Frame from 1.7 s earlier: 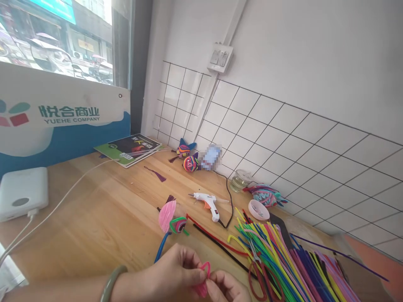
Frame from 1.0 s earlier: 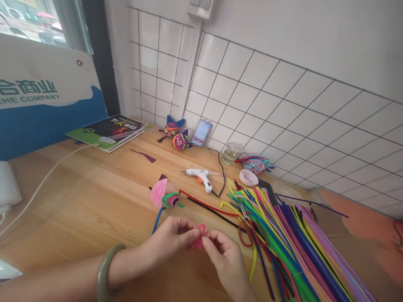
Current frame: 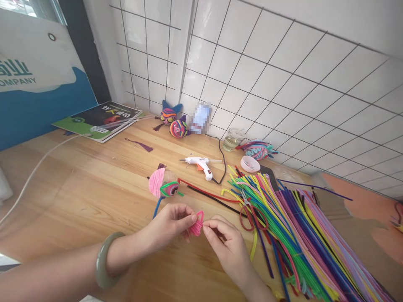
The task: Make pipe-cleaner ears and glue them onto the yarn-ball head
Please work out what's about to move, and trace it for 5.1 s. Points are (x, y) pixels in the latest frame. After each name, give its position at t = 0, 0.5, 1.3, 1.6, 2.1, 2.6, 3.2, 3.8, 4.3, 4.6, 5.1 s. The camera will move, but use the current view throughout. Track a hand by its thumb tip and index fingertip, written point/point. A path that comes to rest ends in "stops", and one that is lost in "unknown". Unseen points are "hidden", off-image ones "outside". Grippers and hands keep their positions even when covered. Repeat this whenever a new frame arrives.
hot pink pipe-cleaner ear: (197, 224) (196, 228) (198, 230) (196, 231) (196, 237) (195, 249) (201, 231) (198, 228) stops
left hand: (200, 216)/(198, 228) (201, 217)/(194, 230) (202, 222)/(201, 231) (203, 221)/(198, 233) (203, 227)/(198, 239) (202, 239)/(196, 250) (201, 222)/(202, 237) (200, 220)/(201, 235) (204, 223)/(201, 233) stops
right hand: (205, 227)/(200, 235) (204, 230)/(199, 237) (207, 231)/(200, 238) (205, 232)/(200, 238) (203, 238)/(200, 242) (198, 246)/(201, 238) (204, 228)/(204, 235) (202, 227)/(200, 232) stops

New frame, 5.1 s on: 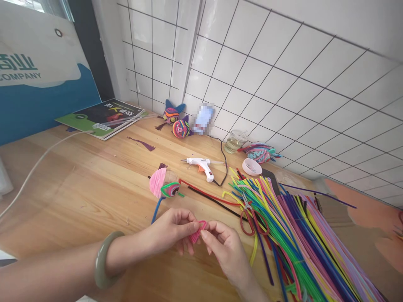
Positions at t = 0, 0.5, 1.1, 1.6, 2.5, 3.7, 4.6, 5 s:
hot pink pipe-cleaner ear: (199, 232) (197, 234) (197, 237) (197, 240) (199, 253) (197, 229) stops
left hand: (205, 223)/(199, 235) (202, 224)/(197, 234) (202, 228)/(198, 241) (200, 231)/(195, 245) (205, 242)/(200, 257) (203, 224)/(201, 232) stops
right hand: (201, 230)/(199, 236) (202, 233)/(197, 235) (203, 235)/(197, 239) (202, 237)/(204, 235) (200, 247)/(198, 244) (202, 226)/(199, 235) stops

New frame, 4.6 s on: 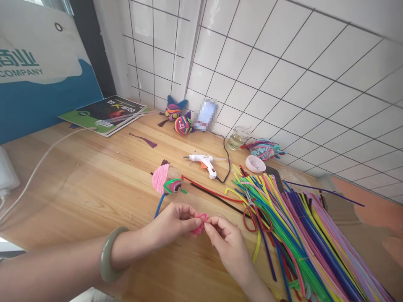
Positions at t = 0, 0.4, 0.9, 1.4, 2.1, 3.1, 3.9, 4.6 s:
hot pink pipe-cleaner ear: (200, 224) (198, 224) (199, 226) (199, 228) (200, 235) (201, 254) (204, 227) (201, 226)
left hand: (206, 220)/(203, 227) (206, 218)/(202, 228) (206, 218)/(202, 228) (205, 220)/(204, 229) (205, 226)/(205, 236) (208, 247)/(210, 255) (205, 224)/(207, 232) (202, 227)/(204, 234)
right hand: (205, 223)/(202, 232) (206, 224)/(203, 233) (207, 224)/(204, 232) (205, 225)/(204, 233) (206, 232)/(204, 239) (203, 249)/(206, 250) (208, 224)/(205, 235) (209, 222)/(205, 234)

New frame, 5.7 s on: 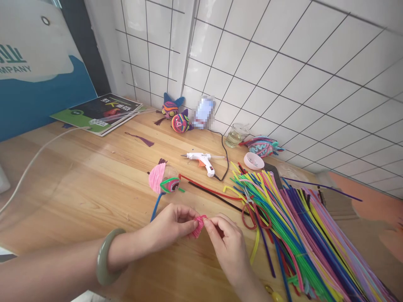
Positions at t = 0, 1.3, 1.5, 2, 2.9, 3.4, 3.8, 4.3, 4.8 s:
hot pink pipe-cleaner ear: (198, 226) (199, 228) (197, 229) (196, 229) (197, 235) (197, 240) (197, 243) (199, 243) (200, 227)
left hand: (203, 222)/(205, 229) (205, 223)/(203, 228) (203, 219)/(202, 227) (203, 219)/(200, 228) (203, 223)/(200, 232) (203, 228)/(200, 237) (203, 229)/(202, 242) (205, 230)/(206, 243) (205, 225)/(206, 232)
right hand: (207, 221)/(206, 232) (208, 222)/(205, 233) (207, 222)/(204, 232) (204, 222)/(202, 231) (204, 226)/(202, 234) (205, 233)/(202, 239) (203, 236)/(205, 232) (203, 235)/(201, 237) (205, 218)/(203, 234)

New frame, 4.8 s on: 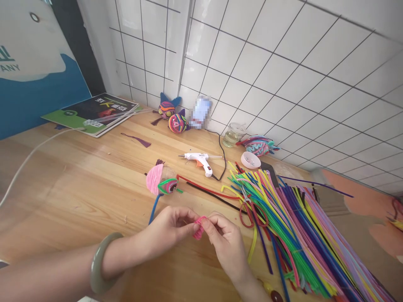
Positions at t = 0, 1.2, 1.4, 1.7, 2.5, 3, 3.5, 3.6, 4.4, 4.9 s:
hot pink pipe-cleaner ear: (199, 227) (195, 227) (195, 227) (193, 228) (194, 235) (195, 239) (194, 244) (193, 248) (197, 230) (195, 229)
left hand: (203, 226)/(205, 232) (200, 218)/(197, 229) (199, 217)/(196, 229) (199, 218)/(195, 230) (201, 223)/(199, 234) (202, 224)/(202, 240) (202, 231)/(202, 246) (202, 236)/(203, 249) (200, 225)/(205, 229) (200, 223)/(203, 229)
right hand: (203, 219)/(202, 234) (203, 222)/(199, 231) (203, 223)/(200, 231) (203, 225)/(200, 231) (203, 229)/(200, 236) (202, 231)/(204, 232) (200, 237)/(199, 232) (199, 240)/(199, 236) (201, 222)/(201, 236) (202, 223)/(198, 235)

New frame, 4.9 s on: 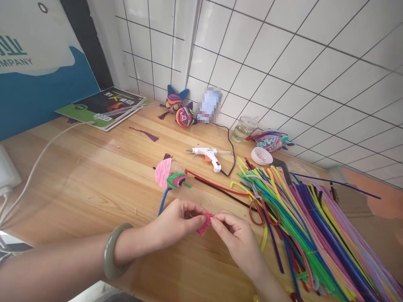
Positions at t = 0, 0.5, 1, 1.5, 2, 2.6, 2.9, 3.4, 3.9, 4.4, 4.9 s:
hot pink pipe-cleaner ear: (205, 224) (203, 226) (204, 233) (204, 241) (209, 221) (204, 223) (202, 224) (203, 237) (203, 247) (207, 227) (203, 227)
left hand: (211, 219)/(213, 224) (211, 216)/(208, 225) (212, 223)/(210, 233) (213, 228)/(210, 232) (213, 222)/(212, 226) (211, 216)/(210, 221) (211, 216)/(209, 222) (212, 227)/(210, 236) (215, 239)/(213, 237) (215, 224)/(213, 230) (210, 219)/(210, 224)
right hand: (212, 219)/(208, 230) (212, 221)/(210, 226) (213, 225)/(213, 232) (212, 231)/(207, 228) (214, 219)/(214, 225) (214, 216)/(211, 221) (211, 218)/(210, 223) (212, 228)/(209, 222) (212, 238)/(213, 240) (215, 219)/(214, 225) (213, 219)/(209, 224)

